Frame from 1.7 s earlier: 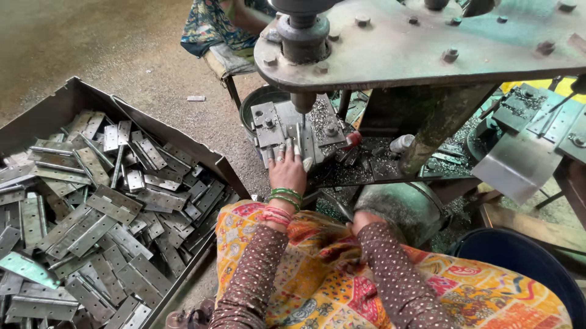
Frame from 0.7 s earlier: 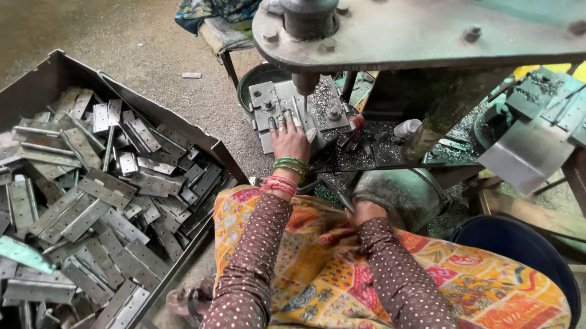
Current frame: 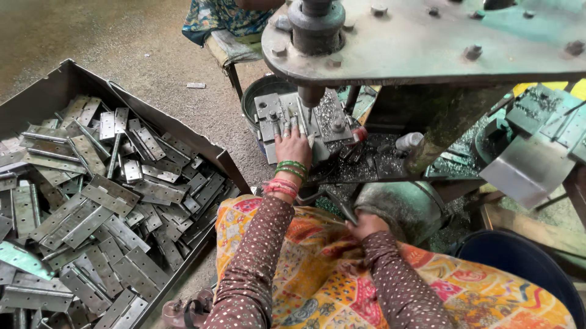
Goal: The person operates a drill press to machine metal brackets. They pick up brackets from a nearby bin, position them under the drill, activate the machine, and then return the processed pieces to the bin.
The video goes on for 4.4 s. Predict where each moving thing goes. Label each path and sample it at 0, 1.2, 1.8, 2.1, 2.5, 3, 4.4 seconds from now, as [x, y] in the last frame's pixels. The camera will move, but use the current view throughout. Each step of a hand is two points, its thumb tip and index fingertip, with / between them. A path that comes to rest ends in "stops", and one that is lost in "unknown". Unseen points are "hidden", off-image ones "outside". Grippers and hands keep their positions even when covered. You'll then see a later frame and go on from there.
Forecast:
steel hinge bracket: [300, 116] [293, 104] stops
steel hinge bracket: hidden hidden hidden hidden [176, 188] [199, 165] [304, 134]
metal drill press lever: [342, 206] [341, 193] [341, 199] [341, 195] [342, 198] [345, 198] [343, 204]
left hand: [303, 140]/[301, 134] [298, 132]/[295, 130] [287, 153]/[287, 144] [213, 184]/[202, 176] [179, 192]/[180, 187] [193, 156]/[182, 147] [313, 153]/[302, 136]
right hand: [350, 222]/[358, 217] [345, 209]/[356, 206] [351, 208]/[362, 203] [356, 201]/[361, 199] [355, 204]/[360, 201] [359, 202]/[361, 199] [350, 218]/[359, 214]

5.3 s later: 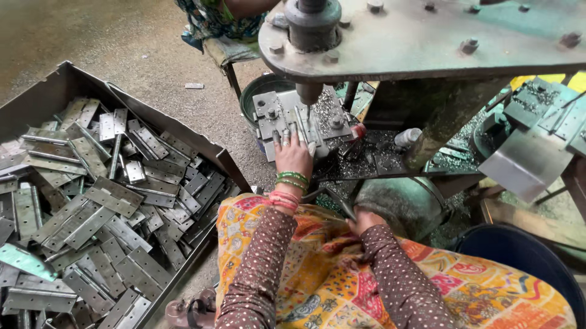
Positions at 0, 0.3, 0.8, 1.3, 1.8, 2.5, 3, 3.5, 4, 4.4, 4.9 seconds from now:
steel hinge bracket: [299, 126] [303, 118] [303, 114] [298, 100] [310, 142] [284, 129] [289, 140] [308, 138] [305, 136] [306, 135] [301, 126]
metal drill press lever: [342, 204] [344, 191] [343, 201] [344, 201] [345, 199] [343, 201] [345, 198] [342, 198] [340, 197] [342, 207] [343, 196]
left hand: [303, 151]/[299, 142] [307, 141]/[305, 141] [303, 142]/[302, 134] [296, 131]/[296, 129] [313, 167]/[307, 161] [284, 126]/[275, 124] [270, 149]/[267, 138] [319, 158]/[306, 144] [316, 161]/[302, 149] [312, 165]/[301, 151] [303, 149]/[300, 143]
right hand: [347, 221]/[355, 214] [348, 210]/[360, 202] [350, 218]/[358, 213] [347, 221]/[356, 216] [355, 189]/[363, 188] [355, 192]/[368, 183] [354, 193]/[367, 182] [350, 203]/[365, 189] [343, 219]/[356, 214] [347, 224]/[357, 219] [347, 213]/[359, 215]

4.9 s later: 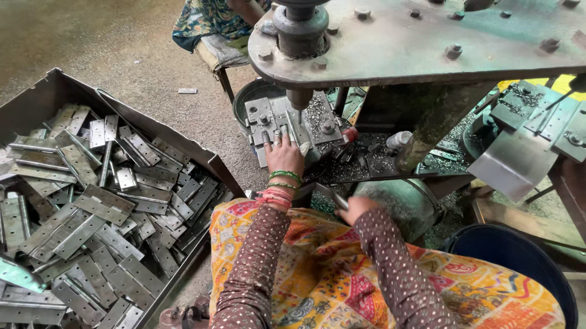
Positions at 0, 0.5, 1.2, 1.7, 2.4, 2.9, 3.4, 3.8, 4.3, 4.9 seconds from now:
steel hinge bracket: [292, 128] [291, 129] [291, 116] [287, 105] stops
steel hinge bracket: hidden hidden hidden hidden hidden [167, 206] [171, 207] [180, 185] [302, 151] [302, 144]
left hand: [294, 151]/[291, 145] [297, 152]/[292, 146] [296, 149]/[293, 141] [288, 135]/[287, 131] [181, 191]/[161, 188] [193, 217]/[188, 200] [195, 218]/[186, 204] [165, 189]/[159, 182] [313, 174]/[313, 162] [314, 162]/[299, 151]
right hand: [339, 214]/[351, 215] [337, 220]/[348, 216] [339, 221]/[349, 217] [338, 219]/[348, 213] [344, 205]/[347, 199] [344, 205]/[349, 200] [344, 204]/[348, 200] [346, 206]/[349, 200] [348, 208]/[353, 201] [343, 203]/[354, 199]

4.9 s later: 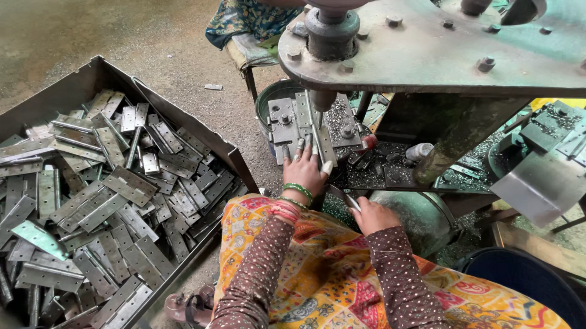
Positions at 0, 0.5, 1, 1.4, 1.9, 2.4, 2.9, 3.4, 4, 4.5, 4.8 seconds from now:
steel hinge bracket: [318, 144] [316, 141] [313, 138] [310, 126] [312, 118] [312, 116] [302, 103] [310, 112] [331, 160] [305, 136] [303, 138]
left hand: [328, 164]/[314, 151] [322, 162]/[310, 147] [314, 161]/[312, 154] [312, 154]/[308, 147] [315, 141]/[312, 135] [313, 147]/[312, 140] [333, 207]/[337, 199] [304, 139]/[306, 126] [318, 177]/[319, 169] [300, 150]/[299, 139] [296, 158]/[291, 145]
right hand: [353, 209]/[364, 206] [350, 220]/[363, 221] [353, 219]/[364, 218] [351, 228]/[360, 224] [349, 219]/[363, 216] [351, 220]/[362, 219] [349, 228]/[359, 224] [365, 199]/[372, 195] [366, 198]/[374, 191] [363, 197]/[370, 191] [362, 199]/[369, 193]

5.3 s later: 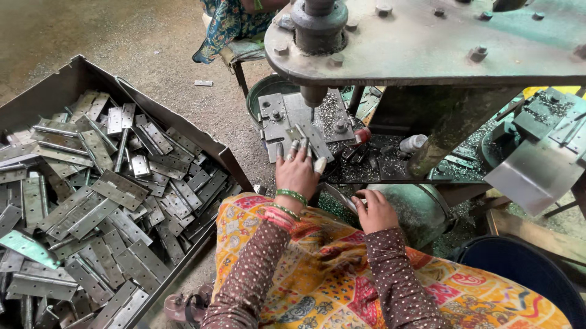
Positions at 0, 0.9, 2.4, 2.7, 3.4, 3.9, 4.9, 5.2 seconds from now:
steel hinge bracket: [307, 142] [307, 136] [303, 115] [302, 115] [299, 107] [294, 107] [300, 106] [300, 106]
steel hinge bracket: hidden hidden hidden hidden hidden hidden [172, 181] [197, 160]
left hand: [318, 166]/[307, 155] [311, 157]/[306, 143] [307, 143]/[305, 136] [306, 147]/[305, 140] [303, 133]/[301, 133] [304, 136]/[299, 134] [180, 185]/[179, 183] [193, 173]/[188, 160]
right hand: [354, 198]/[361, 193] [343, 224]/[357, 210] [346, 222]/[355, 216] [345, 224]/[358, 220] [344, 212]/[358, 210] [344, 219]/[355, 212] [353, 206]/[358, 204] [355, 205]/[359, 203]

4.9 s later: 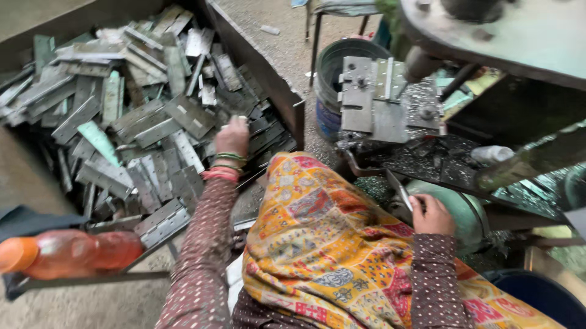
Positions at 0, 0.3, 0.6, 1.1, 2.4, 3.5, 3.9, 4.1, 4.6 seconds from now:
steel hinge bracket: [234, 121] [278, 104] [393, 121] [391, 118] [388, 108] [386, 101] [388, 89] [387, 89] [389, 78]
metal drill press lever: [399, 190] [403, 189] [403, 188] [400, 186] [403, 186] [394, 191] stops
left hand: [241, 127]/[240, 124] [270, 116]/[269, 102] [402, 150]/[396, 139] [389, 141]/[383, 123] [385, 124]/[382, 117] [385, 127]/[379, 119] [384, 119]/[380, 115] [380, 128]/[374, 125] [379, 109]/[377, 106]
right hand: [413, 197]/[418, 197] [416, 197]/[420, 196] [414, 199]/[420, 197] [412, 200]/[418, 195] [404, 204]/[416, 203] [394, 212]/[404, 213] stops

